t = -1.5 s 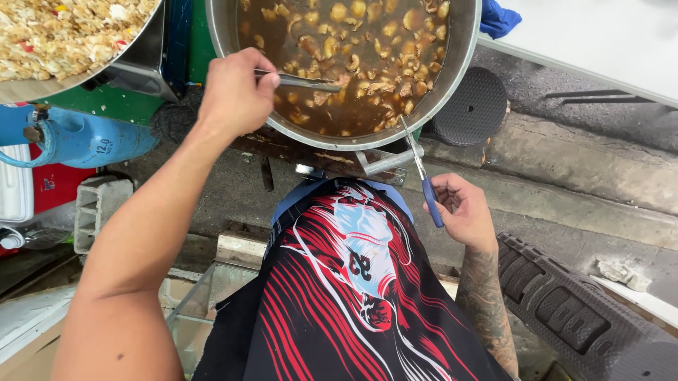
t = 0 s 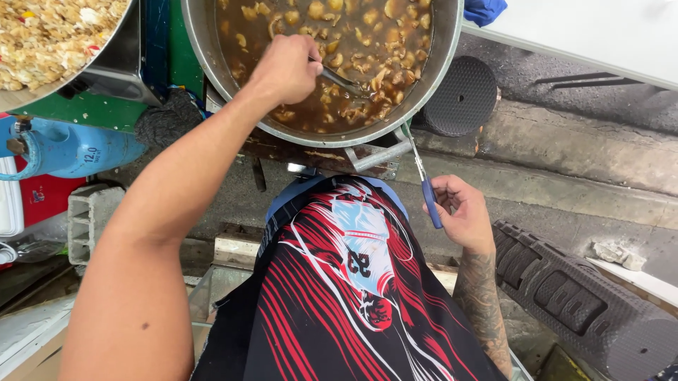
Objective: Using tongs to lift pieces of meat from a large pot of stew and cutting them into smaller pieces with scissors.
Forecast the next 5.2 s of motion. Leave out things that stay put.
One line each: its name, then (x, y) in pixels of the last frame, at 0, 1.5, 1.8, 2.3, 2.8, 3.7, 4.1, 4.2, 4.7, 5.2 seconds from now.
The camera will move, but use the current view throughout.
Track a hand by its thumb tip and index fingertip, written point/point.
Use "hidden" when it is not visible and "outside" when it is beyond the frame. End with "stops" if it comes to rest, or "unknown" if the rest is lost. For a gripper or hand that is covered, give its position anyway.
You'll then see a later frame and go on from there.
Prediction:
metal tongs: (339, 79) (339, 99) (336, 93) (351, 94) (357, 95) (364, 89) (360, 83) (357, 80) (311, 73) (152, 138)
blue-handled scissors: (424, 178) (425, 185) (431, 186) (432, 185) (432, 184) (438, 182) (437, 181) (439, 179) (431, 169) (396, 169)
golden fatty meat chunk: hidden hidden hidden hidden hidden (396, 94) (400, 94) (403, 89) (372, 64) hidden
left hand: (315, 73)/(318, 69) (327, 98)/(335, 90) (311, 92)/(322, 84) (344, 101)/(336, 96) (344, 93)/(348, 86) (349, 89)/(350, 90) (340, 78)/(346, 85) (337, 76)/(345, 81) (289, 77)/(302, 79) (142, 154)/(148, 147)
right hand: (423, 204)/(424, 191) (426, 212)/(428, 197) (430, 213)/(432, 197) (431, 209)/(433, 198) (433, 210)/(435, 197) (438, 209)/(440, 195) (437, 206)/(439, 192) (439, 204)/(440, 189) (435, 197)/(435, 181) (410, 192)/(402, 177)

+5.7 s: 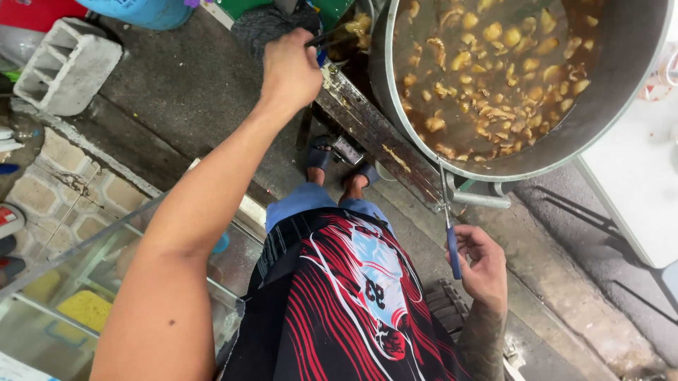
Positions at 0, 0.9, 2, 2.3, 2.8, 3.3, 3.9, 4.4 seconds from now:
metal tongs: (321, 39) (391, 39) (520, 78) (563, 54) (543, 85) (525, 112) (491, 112) (482, 79)
blue-handled scissors: (448, 223) (446, 228) (548, 241) (549, 250) (529, 253) (524, 250) (519, 244) (522, 239)
left hand: (310, 56)/(311, 41) (349, 66)/(364, 54) (500, 67)/(512, 64) (546, 38)/(537, 42) (513, 81)/(516, 85) (520, 104)/(522, 95) (486, 104)/(491, 100) (479, 69)/(476, 57)
right hand: (446, 250)/(448, 234) (435, 253)/(441, 237) (538, 266)/(546, 252) (538, 273)/(546, 261) (519, 274)/(524, 263) (512, 271)/(519, 260) (508, 265)/(515, 254) (513, 258)/(517, 247)

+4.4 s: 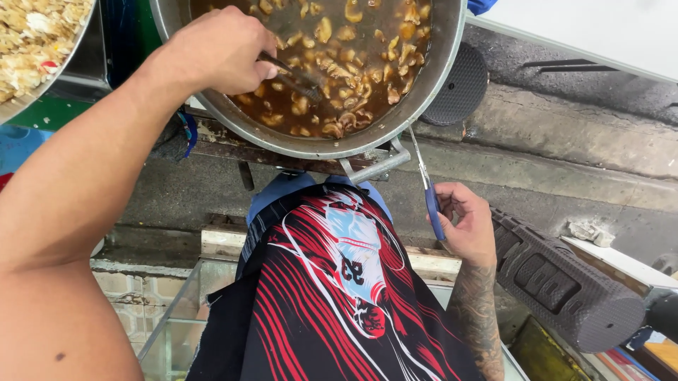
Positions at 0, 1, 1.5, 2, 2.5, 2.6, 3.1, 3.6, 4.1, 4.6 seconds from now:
metal tongs: (290, 74) (321, 115) (268, 99) (243, 112) (236, 117) (248, 121) (262, 111) (294, 105) (323, 100) hidden
blue-handled scissors: (428, 185) (437, 183) (431, 172) (418, 171) (411, 189) (409, 194) (410, 198) (423, 195) (431, 187) (435, 181)
small stewed meat piece: hidden (336, 129) (326, 102) (299, 98) hidden hidden hidden hidden hidden hidden
left hand: (274, 72)/(273, 58) (298, 109)/(295, 107) (243, 98)/(239, 95) (210, 118)/(212, 121) (215, 135)/(215, 121) (232, 132)/(224, 113) (248, 121)/(235, 116) (290, 82)/(289, 85) (306, 101)/(310, 85) (310, 88)/(308, 88)
right hand: (426, 210)/(429, 194) (438, 208)/(439, 193) (438, 199)/(435, 182) (427, 196)/(422, 181) (413, 216)/(416, 201) (415, 220)/(415, 207) (415, 223)/(413, 208) (428, 221)/(427, 206) (437, 212)/(436, 198) (443, 206)/(441, 190)

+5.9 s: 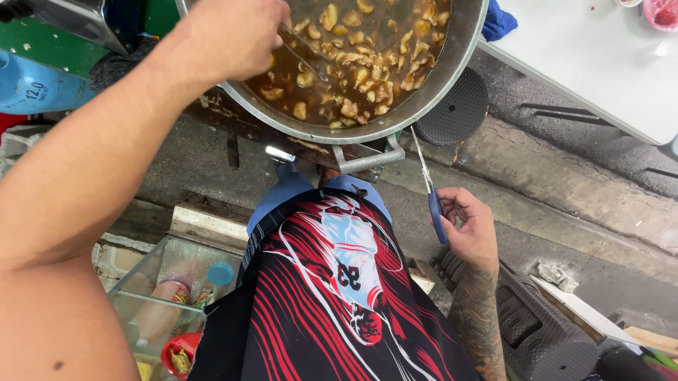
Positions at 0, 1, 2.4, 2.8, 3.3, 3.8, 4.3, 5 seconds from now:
metal tongs: (300, 51) (348, 89) (349, 99) (329, 105) (344, 95) (354, 101) (318, 96) (117, 90)
blue-handled scissors: (430, 187) (428, 185) (430, 181) (414, 179) (415, 184) (421, 184) (417, 182) (377, 185)
pinkish-brown meat chunk: hidden (380, 101) (389, 104) (370, 110) (371, 111) (382, 104) (364, 99) (199, 53)
left hand: (268, 46)/(278, 29) (334, 89)/(343, 74) (337, 85)/(329, 99) (315, 88)/(311, 103) (335, 87)/(323, 99) (340, 89)/(332, 108) (301, 82)/(295, 94) (82, 94)/(88, 109)
right hand: (432, 213)/(433, 198) (429, 210)/(431, 194) (431, 206)/(433, 192) (417, 204)/(418, 189) (417, 207)/(418, 194) (421, 208)/(422, 194) (419, 207)/(420, 191) (380, 210)/(382, 194)

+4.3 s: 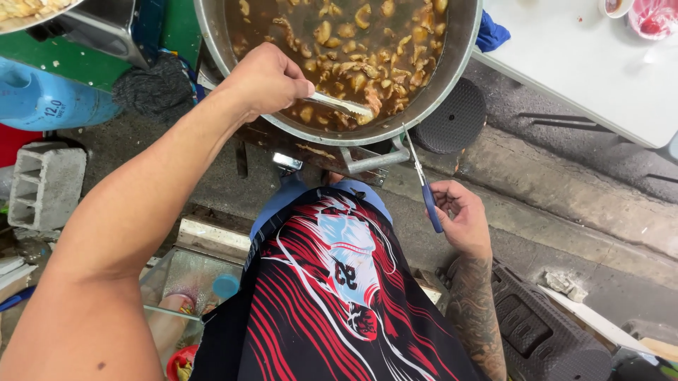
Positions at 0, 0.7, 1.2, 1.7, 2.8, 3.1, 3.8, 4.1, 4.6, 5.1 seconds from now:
metal tongs: (331, 102) (152, 97) (172, 80) (131, 87) hidden hidden hidden hidden (351, 76) (345, 88)
blue-handled scissors: (424, 182) (385, 186) (361, 197) (363, 195) (449, 199) (479, 196) (467, 196) (447, 205) (435, 205) (445, 197)
pinkish-brown meat chunk: (372, 105) (224, 64) (205, 65) hidden hidden hidden hidden hidden hidden hidden
large browned meat chunk: hidden hidden hidden hidden hidden hidden (430, 53) (430, 53) (394, 89) (390, 86)
left hand: (315, 89)/(309, 100) (121, 101)/(125, 115) (156, 79)/(150, 107) (112, 114)/(124, 124) outside outside (380, 19)/(392, 27) (359, 41)/(365, 48) (326, 82)/(324, 73) (323, 93)/(324, 92)
right hand: (426, 205)/(427, 191) (389, 209)/(390, 194) (366, 222)/(367, 206) (368, 223)/(368, 203) (453, 229)/(452, 208) (484, 225)/(479, 204) (470, 227)/(470, 205) (448, 232)/(450, 212) (432, 234)/(437, 218) (443, 224)/(447, 208)

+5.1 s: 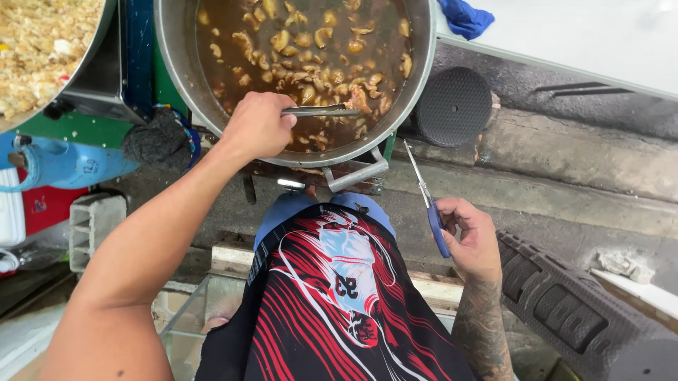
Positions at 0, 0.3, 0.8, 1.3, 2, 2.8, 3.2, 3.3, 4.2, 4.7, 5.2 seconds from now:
metal tongs: (312, 111) (277, 124) (143, 176) (164, 139) (239, 132) (318, 125) (258, 54) (244, 36) (346, 87) (300, 96) (224, 51)
blue-handled scissors: (428, 201) (418, 191) (374, 222) (356, 241) (384, 214) (444, 187) (450, 181) (450, 183) (411, 208) (394, 205) (387, 202)
large browned meat chunk: (358, 99) (320, 97) (158, 127) hidden hidden hidden hidden hidden hidden hidden hidden
left hand: (290, 121)/(293, 118) (252, 142)/(259, 134) (136, 206)/(139, 193) (164, 162)/(170, 170) (197, 94)/(198, 96) (296, 131)/(309, 113) (240, 81)/(245, 65) (217, 65)/(218, 58) (317, 87)/(345, 75) (288, 97)/(306, 91) (203, 66)/(213, 50)
right hand: (429, 230)/(433, 212) (423, 218)/(424, 200) (381, 244)/(383, 226) (363, 266)/(364, 245) (394, 241)/(395, 222) (454, 214)/(451, 194) (461, 210)/(458, 188) (461, 211)/(458, 190) (411, 236)/(414, 221) (392, 235)/(398, 216) (387, 230)/(393, 210)

